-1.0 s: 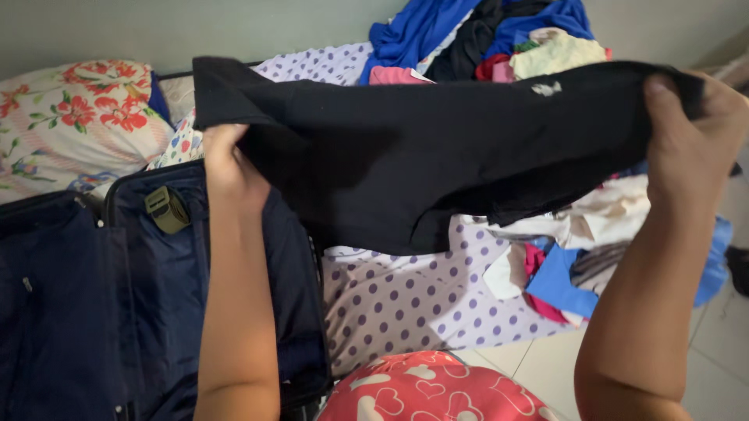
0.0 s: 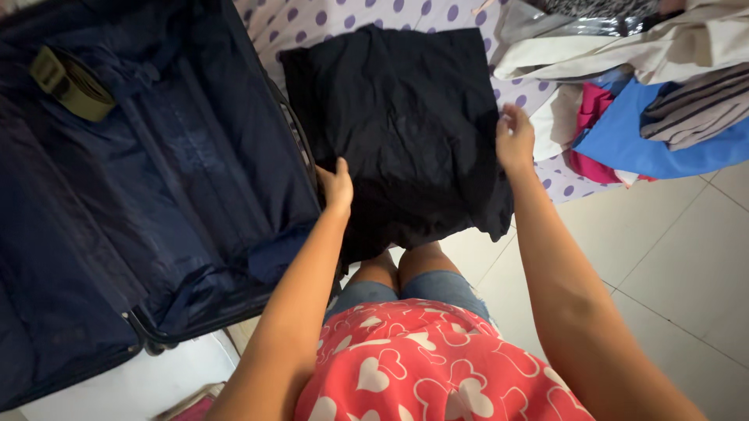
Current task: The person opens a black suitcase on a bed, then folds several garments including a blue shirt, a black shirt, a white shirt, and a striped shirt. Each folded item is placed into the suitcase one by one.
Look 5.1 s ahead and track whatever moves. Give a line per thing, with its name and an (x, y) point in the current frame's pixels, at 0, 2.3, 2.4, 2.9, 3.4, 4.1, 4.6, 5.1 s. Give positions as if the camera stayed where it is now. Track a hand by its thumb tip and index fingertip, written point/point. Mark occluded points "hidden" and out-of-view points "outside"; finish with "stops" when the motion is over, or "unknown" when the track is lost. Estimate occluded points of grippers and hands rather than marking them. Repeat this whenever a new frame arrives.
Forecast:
black shirt: (398, 134) (423, 113) (428, 117) (415, 117) (393, 100) (371, 83) (380, 116) (382, 107)
left hand: (344, 161)/(313, 163) outside (339, 45)/(322, 44) (410, 213)/(398, 221) (358, 181)/(346, 182) (349, 178)/(331, 171) (353, 197)/(327, 184) (359, 177)/(350, 166)
right hand: (502, 120)/(505, 108) (444, 255)/(440, 235) (437, 251)/(437, 233) (503, 206)/(526, 200) (490, 122)/(500, 109) (458, 115)/(473, 103) (461, 154)/(477, 123) (422, 82)/(429, 75)

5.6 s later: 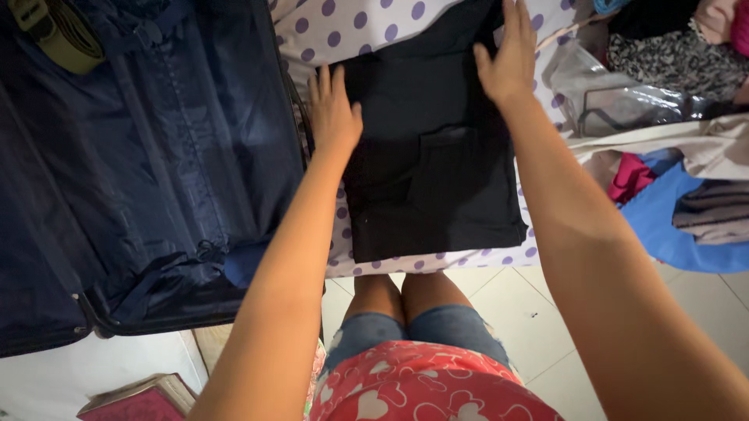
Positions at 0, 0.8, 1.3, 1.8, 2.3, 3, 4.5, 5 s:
black shirt: (431, 146) (448, 188) (462, 184) (492, 184) (487, 179) (473, 194) (486, 147) (477, 145)
left hand: (357, 107)/(340, 69) (361, 204)/(366, 193) (370, 191)/(375, 184) (384, 166)/(375, 137) (396, 157)/(389, 128) (402, 166)/(406, 164) (418, 218)/(400, 203) (415, 236)/(414, 211)
right hand: (480, 51)/(508, 7) (529, 225)/(529, 206) (532, 240)/(547, 226) (433, 253)/(442, 233) (520, 190)/(545, 164) (542, 170)/(550, 170) (560, 126)/(576, 110) (438, 247)/(436, 222)

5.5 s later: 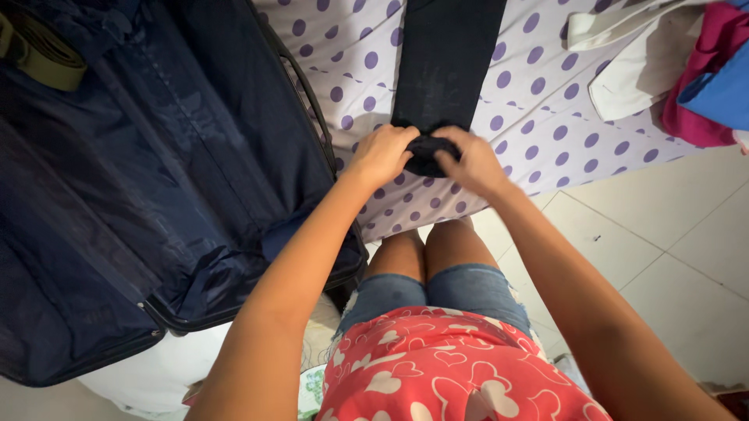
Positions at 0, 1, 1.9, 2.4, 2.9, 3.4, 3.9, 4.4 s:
black shirt: (445, 76) (463, 38) (546, 14) (604, 7) outside outside (388, 83) (80, 313)
left hand: (409, 155)/(413, 139) (425, 117)/(419, 112) (438, 83)/(434, 73) (464, 85)/(471, 45) (477, 6)/outside outside (352, 120)/(339, 89) (282, 212)/(266, 190)
right hand: (438, 160)/(437, 138) (444, 159)/(434, 133) (476, 118)/(481, 80) (498, 76)/(504, 68) (491, 65)/(535, 17) outside (412, 112)/(419, 98) (299, 192)/(303, 166)

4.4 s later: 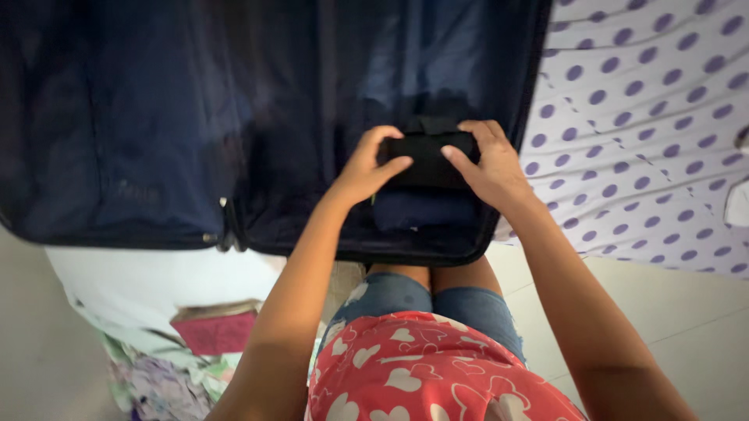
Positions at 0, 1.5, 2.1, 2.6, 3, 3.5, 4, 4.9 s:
black shirt: (428, 156) (434, 171) (452, 163) (579, 126) stops
left hand: (408, 161)/(400, 134) (421, 227)/(385, 157) (445, 163)/(442, 161) (514, 177)/(524, 154) (701, 229)/(735, 213) outside outside outside
right hand: (447, 149)/(460, 128) (443, 201)/(438, 142) (448, 203)/(456, 158) (560, 264)/(580, 230) outside outside outside outside

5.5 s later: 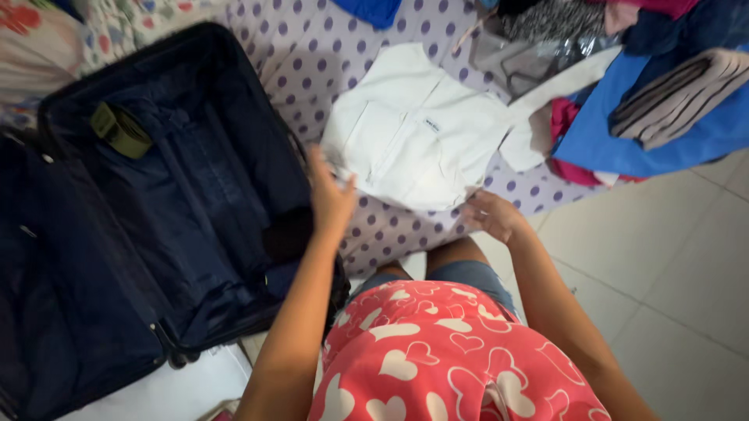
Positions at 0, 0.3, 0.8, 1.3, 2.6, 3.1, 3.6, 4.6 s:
white garment with straps: (412, 131) (409, 124) (391, 146) (384, 130) (394, 145) (393, 63) (382, 117) (360, 123)
left hand: (352, 177)/(314, 149) (411, 201)/(399, 197) (378, 204)/(357, 195) (329, 106)/(303, 80) (355, 142)/(343, 140) (325, 64)/(317, 51) (378, 149)/(380, 124) (325, 106)/(361, 96)
right hand: (470, 199)/(465, 188) (475, 177)/(489, 172) (430, 220)/(436, 222) (400, 55)/(413, 32) (428, 107)/(432, 97) (425, 82)/(417, 63) (417, 186)/(410, 174) (369, 93)/(373, 73)

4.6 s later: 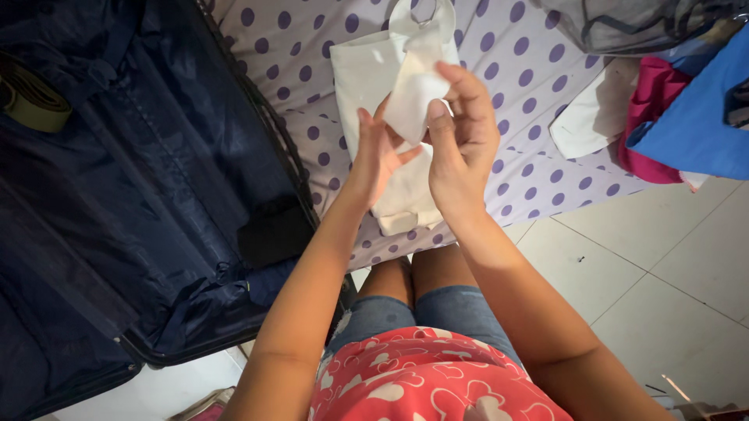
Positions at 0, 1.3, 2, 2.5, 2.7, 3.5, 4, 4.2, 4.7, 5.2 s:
white garment with straps: (398, 129) (405, 120) (401, 141) (406, 133) (405, 148) (405, 168) (412, 181) (410, 185) (412, 142) (414, 173)
left hand: (355, 109)/(400, 88) (362, 76)/(326, 54) (364, 99)/(374, 97) (374, 94)/(364, 71) (368, 100)/(378, 95) (388, 147)/(388, 129) (402, 188)/(400, 172) (394, 183)/(389, 149) (392, 146)/(392, 126) (393, 188)/(398, 169)
right hand: (438, 113)/(447, 82) (443, 19)/(450, 11) (421, 96)/(422, 81) (420, 90)/(420, 56) (420, 105)/(422, 88) (423, 152)/(427, 126) (426, 179)/(433, 157) (427, 182)/(428, 152) (422, 145)/(437, 121) (428, 189)/(432, 159)

